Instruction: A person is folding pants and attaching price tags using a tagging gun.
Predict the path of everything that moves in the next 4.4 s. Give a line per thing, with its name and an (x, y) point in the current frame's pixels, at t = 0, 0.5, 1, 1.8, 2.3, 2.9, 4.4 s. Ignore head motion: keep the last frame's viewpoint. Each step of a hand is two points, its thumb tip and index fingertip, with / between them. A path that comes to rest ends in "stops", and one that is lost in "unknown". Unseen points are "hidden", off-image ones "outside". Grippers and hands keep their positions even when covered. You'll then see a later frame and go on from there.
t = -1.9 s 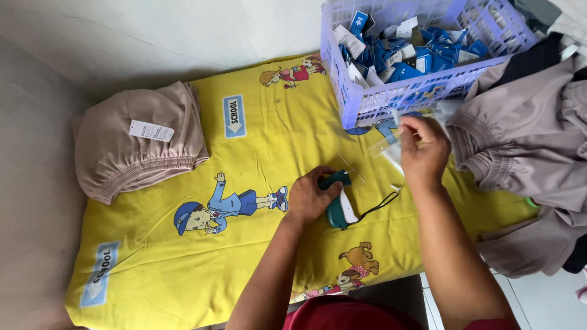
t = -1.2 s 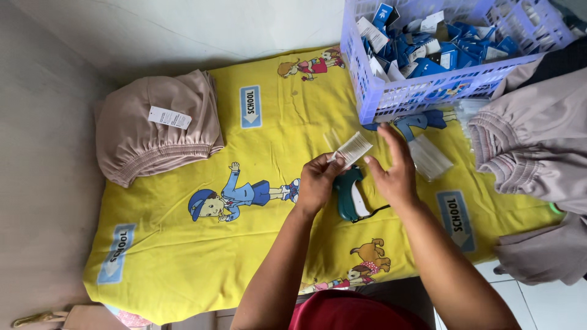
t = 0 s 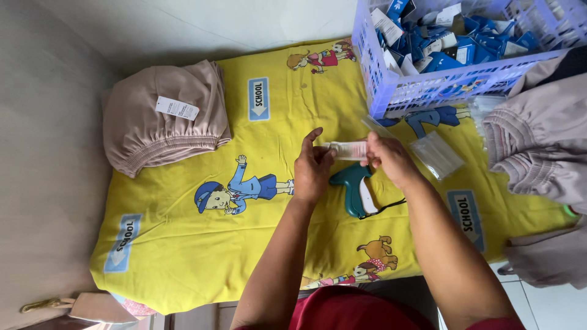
teal and white tagging gun: (356, 189) (356, 189) (357, 194) (358, 175) (344, 181) (333, 172) (317, 168)
strip of clear plastic fasteners: (347, 150) (341, 154) (349, 155) (381, 148) (364, 146) (365, 143) (318, 148)
left hand: (334, 158)/(321, 135) (339, 169)/(318, 149) (356, 185)/(335, 160) (356, 172)/(358, 178) (353, 184)/(345, 173) (348, 183)/(330, 172) (342, 174)/(324, 166)
right hand: (374, 136)/(363, 159) (352, 167)/(369, 144) (357, 165)/(355, 161) (383, 166)/(386, 160) (368, 161)/(369, 157) (355, 162)/(360, 155) (326, 160)/(334, 168)

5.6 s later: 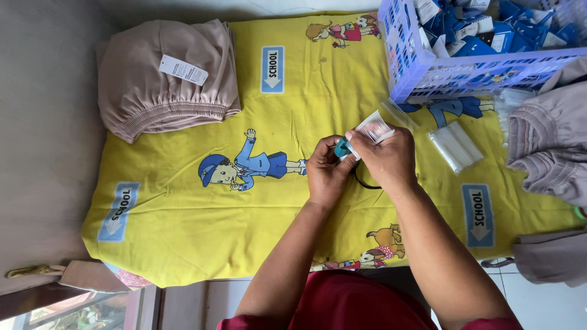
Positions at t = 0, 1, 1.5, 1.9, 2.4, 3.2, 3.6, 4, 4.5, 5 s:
teal and white tagging gun: (343, 148) (434, 147) (424, 151) stops
strip of clear plastic fasteners: (372, 129) (398, 114) stops
mauve pants: (550, 139) (550, 139) outside outside (549, 150) outside (383, 218) (343, 183) (345, 183) (321, 171)
black garment: outside outside outside outside outside (562, 130) stops
left hand: (360, 159)/(344, 147) (367, 158)/(364, 153) (366, 160)/(364, 153) (428, 175)/(436, 143) (487, 156)/(487, 142) (524, 166)/(525, 147) (248, 167)/(268, 159) (273, 140)/(281, 143) (290, 138)/(286, 139) (250, 141)/(245, 136)
right hand: (354, 139)/(356, 144) (410, 149)/(430, 136) (517, 140)/(557, 121) outside (441, 221)/(546, 162) outside (499, 197)/(469, 174) (359, 161)/(359, 169) (355, 149)/(362, 159) (368, 141)/(367, 152)

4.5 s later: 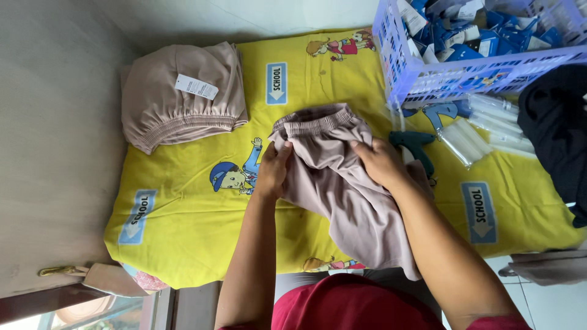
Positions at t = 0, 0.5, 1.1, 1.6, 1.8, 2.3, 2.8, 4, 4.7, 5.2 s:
mauve pants: (347, 183) (323, 172) (326, 178) (319, 149) (315, 147) (318, 135) (317, 98) (322, 178) (316, 147) (318, 198)
left hand: (293, 143)/(291, 145) (256, 147)/(253, 143) (283, 130)/(284, 111) (243, 88)/(249, 79) (217, 72)/(226, 66) (240, 64)/(244, 54) (242, 133)/(251, 127) (294, 125)/(283, 132) (270, 126)/(273, 112) (279, 203)/(293, 185)
right hand: (354, 151)/(362, 160) (366, 142)/(366, 153) (344, 129)/(331, 106) (371, 86)/(367, 78) (366, 101)/(379, 101) (357, 46)/(365, 36) (369, 138)/(377, 114) (342, 120)/(364, 113) (354, 116)/(368, 90) (348, 180)/(330, 152)

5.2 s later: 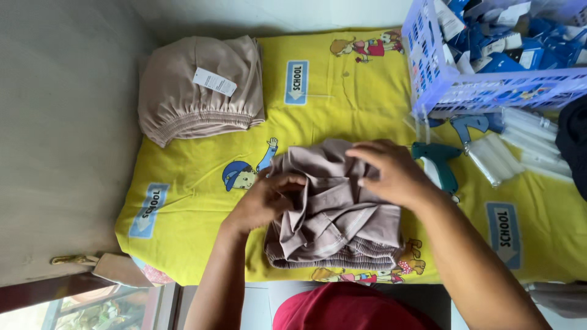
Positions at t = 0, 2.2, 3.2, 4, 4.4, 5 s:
mauve pants: (335, 206) (333, 186) (321, 189) (335, 156) (336, 157) (336, 152)
left hand: (292, 206)/(308, 189) (327, 183)/(304, 173) (273, 163)/(276, 155) (271, 115)/(272, 113) (283, 114)/(279, 116) (270, 144)/(268, 132)
right hand: (366, 187)/(349, 157) (357, 173)/(340, 133) (344, 158)/(344, 144) (359, 130)/(358, 112) (374, 116)/(376, 115) (308, 193)/(306, 163)

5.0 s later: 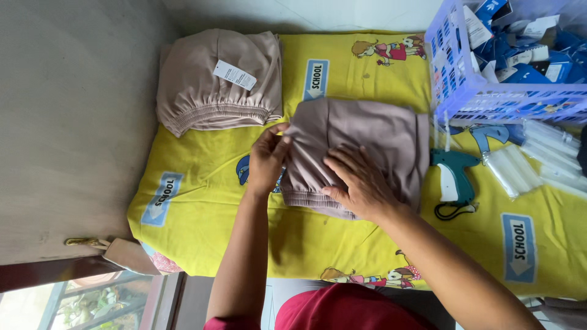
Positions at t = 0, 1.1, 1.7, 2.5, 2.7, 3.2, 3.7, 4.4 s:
white paper price tag: (476, 27) (476, 27) (476, 27) (476, 27) (476, 27) (476, 27) (482, 22) (492, 10)
left hand: (289, 143)/(288, 131) (328, 177)/(334, 169) (339, 165)/(340, 162) (346, 167)/(340, 158) (350, 172)/(344, 161) (346, 166)/(346, 172) stops
right hand: (325, 194)/(325, 164) (343, 171)/(353, 170) (354, 164)/(354, 159) (424, 163)/(428, 157) (493, 164)/(496, 159) (507, 75)/(506, 67) (472, 48)/(485, 49) (495, 43)/(504, 46)

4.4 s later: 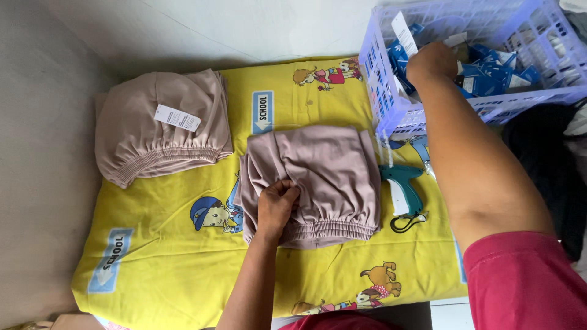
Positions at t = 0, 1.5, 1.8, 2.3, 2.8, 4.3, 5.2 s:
white paper price tag: (405, 34) (301, 215) (313, 190) (307, 182) (316, 188) (308, 200) (326, 200)
right hand: (414, 61)/(423, 63) (314, 207)/(310, 184) (330, 187)/(329, 180) (320, 189)/(323, 178) (312, 190)/(307, 188) (318, 201)/(329, 209) (399, 184)/(422, 171)

